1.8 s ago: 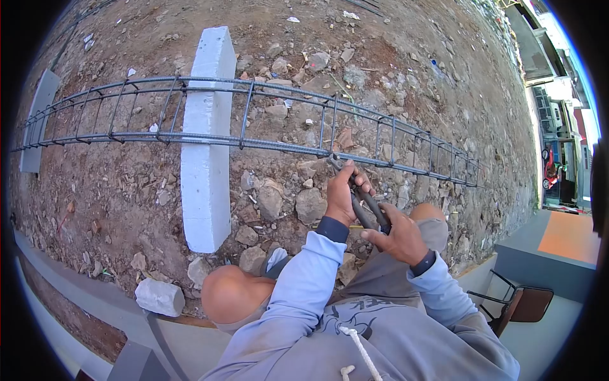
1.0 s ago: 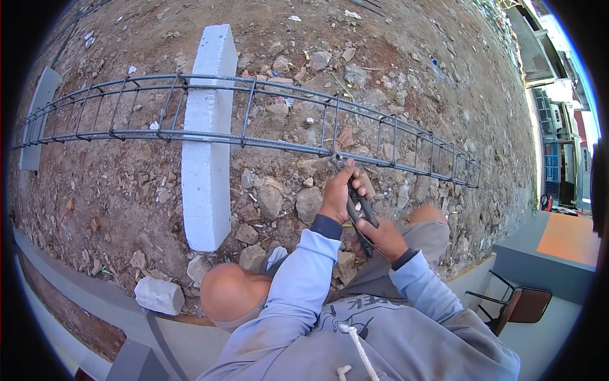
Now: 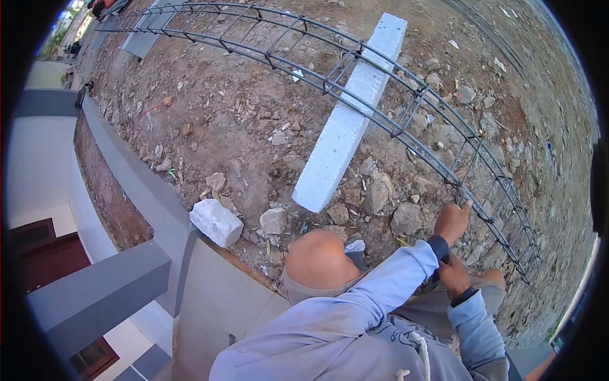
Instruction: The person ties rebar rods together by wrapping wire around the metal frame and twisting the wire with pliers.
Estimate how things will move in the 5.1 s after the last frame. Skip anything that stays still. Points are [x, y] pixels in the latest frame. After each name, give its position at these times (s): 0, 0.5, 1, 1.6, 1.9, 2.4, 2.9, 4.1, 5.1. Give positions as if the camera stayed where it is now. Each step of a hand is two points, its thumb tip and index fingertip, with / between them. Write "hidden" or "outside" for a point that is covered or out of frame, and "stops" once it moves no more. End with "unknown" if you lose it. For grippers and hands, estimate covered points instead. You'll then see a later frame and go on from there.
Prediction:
dark metal pliers: [449, 246] [452, 234] [441, 241] [440, 236] [435, 234] [435, 231] [432, 228] [487, 204] [482, 174]
thin tie wire: hidden hidden hidden hidden hidden hidden [443, 188] [449, 194] [419, 178]
left hand: [471, 201]/[457, 217] [474, 200]/[462, 216] [465, 202]/[459, 215] [466, 201]/[463, 213] [460, 202]/[451, 209] [457, 196]/[446, 202] [446, 189]/[441, 192] [449, 199]/[443, 198] [421, 163]/[415, 165]
right hand: [432, 261]/[434, 255] [434, 247]/[429, 253] [439, 252]/[428, 246] [440, 239]/[423, 244] [434, 236]/[425, 235] [434, 235]/[432, 229] [422, 228]/[414, 230] [483, 232]/[481, 223] [427, 190]/[420, 185]

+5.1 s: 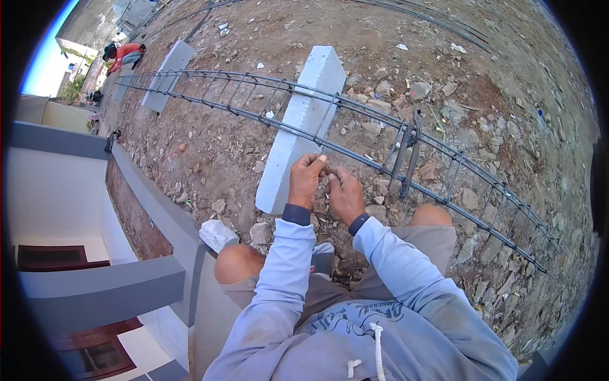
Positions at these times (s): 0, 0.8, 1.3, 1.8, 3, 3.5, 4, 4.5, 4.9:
thin tie wire: [325, 169] [326, 143] [315, 143] [311, 148] [314, 145] [315, 142] [313, 145] [303, 132] [315, 131]
left hand: [324, 157]/[324, 160] [329, 130]/[319, 125] [316, 128]/[310, 133] [303, 140]/[308, 143] [312, 135]/[314, 138] [315, 126]/[315, 133] [319, 132]/[319, 131] stops
right hand: [331, 176]/[328, 174] [324, 148]/[320, 144] [320, 145]/[316, 148] [315, 146]/[313, 152] [316, 143]/[314, 149] [317, 143]/[319, 148] [309, 155]/[313, 154] [300, 134]/[306, 134] [314, 121]/[316, 120]

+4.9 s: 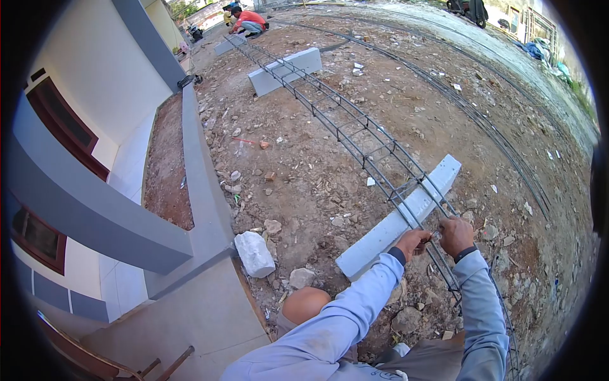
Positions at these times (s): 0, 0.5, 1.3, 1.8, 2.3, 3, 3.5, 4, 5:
dark metal pliers: [482, 282] [482, 282] [482, 275] [485, 284] [445, 266] [440, 264] [431, 276] [419, 282] [415, 284]
thin tie wire: [434, 234] [426, 248] [428, 245] [428, 244] [430, 243] [430, 242] hidden hidden hidden
left hand: [429, 233]/[429, 236] [431, 234]/[429, 235] [430, 235]/[430, 234] [430, 236]/[430, 235] [429, 234]/[431, 235] [429, 233]/[430, 234] [426, 237]/[426, 242] [433, 246]/[438, 255] [433, 254]/[428, 264]
right hand: [444, 229]/[445, 230] [427, 261]/[427, 262] [468, 277]/[487, 279] [487, 278]/[484, 277] [443, 282]/[446, 275] [443, 282]/[448, 259] [424, 280]/[425, 290] [422, 274]/[407, 279] [410, 287]/[398, 289]

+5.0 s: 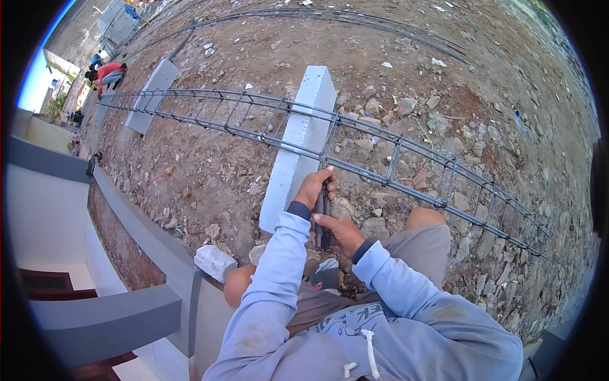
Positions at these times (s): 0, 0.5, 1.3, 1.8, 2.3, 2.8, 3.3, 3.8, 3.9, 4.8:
left hand: [331, 167]/[333, 179] [331, 170]/[320, 181] [333, 175]/[329, 191] [326, 168]/[334, 177] [314, 168]/[329, 179] [317, 168]/[322, 178] [325, 173]/[334, 181] [327, 176]/[321, 183] [328, 177]/[314, 183] [334, 177]/[313, 187]
right hand: [319, 214]/[315, 220] [309, 219]/[306, 224] [320, 225]/[319, 225] [313, 213]/[305, 221] [316, 215]/[309, 228] [322, 205]/[305, 228] [313, 203]/[296, 229] [309, 223]/[308, 228] [306, 225]/[304, 225] [306, 220]/[302, 221]

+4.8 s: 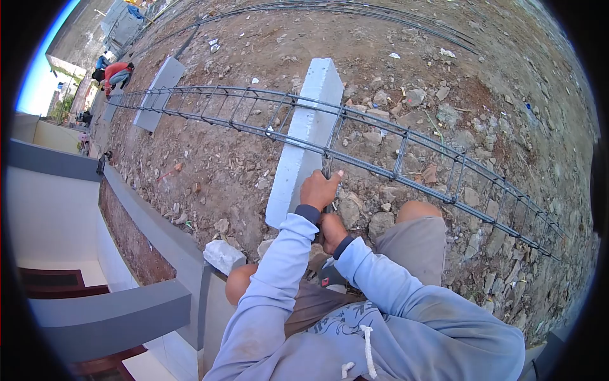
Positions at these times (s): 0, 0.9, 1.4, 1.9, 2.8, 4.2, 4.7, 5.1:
dark metal pliers: [328, 206] [327, 205] [331, 208] [324, 203] [320, 204] [327, 207] [338, 141] [347, 121]
thin tie wire: hidden hidden hidden hidden hidden [318, 174] [272, 211] [241, 237]
left hand: [340, 172]/[319, 182] [335, 166]/[338, 177] [336, 171]/[326, 178] [332, 164]/[341, 176] [339, 169]/[319, 175] [315, 174]/[320, 180] [257, 189]/[265, 193] [232, 230]/[235, 230]
right hand: [311, 216]/[307, 217] [322, 208]/[314, 222] [323, 218]/[323, 219] [320, 208]/[310, 220] [307, 216]/[303, 224] [320, 225]/[312, 227] [340, 171]/[350, 157] [338, 145]/[351, 120]

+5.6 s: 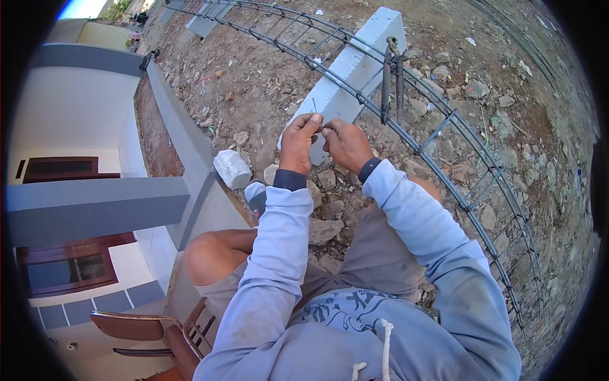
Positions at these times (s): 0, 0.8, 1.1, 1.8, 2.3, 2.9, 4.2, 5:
thin tie wire: [317, 114] [298, 89] [305, 63] [311, 62] [308, 64] [305, 65] [311, 62] [303, 62]
left hand: [317, 117]/[318, 117] [297, 70]/[298, 72] [300, 45]/[304, 44] [317, 48]/[318, 49] [295, 56]/[301, 57] [308, 62]/[309, 66] [317, 53]/[314, 61] [308, 53]/[308, 63]
right hand: [326, 131]/[328, 132] [305, 89]/[302, 91] [311, 72]/[312, 69] [311, 71]/[307, 72] [316, 68]/[312, 74] [309, 61]/[299, 68] [313, 61]/[305, 66] [298, 66]/[301, 70]

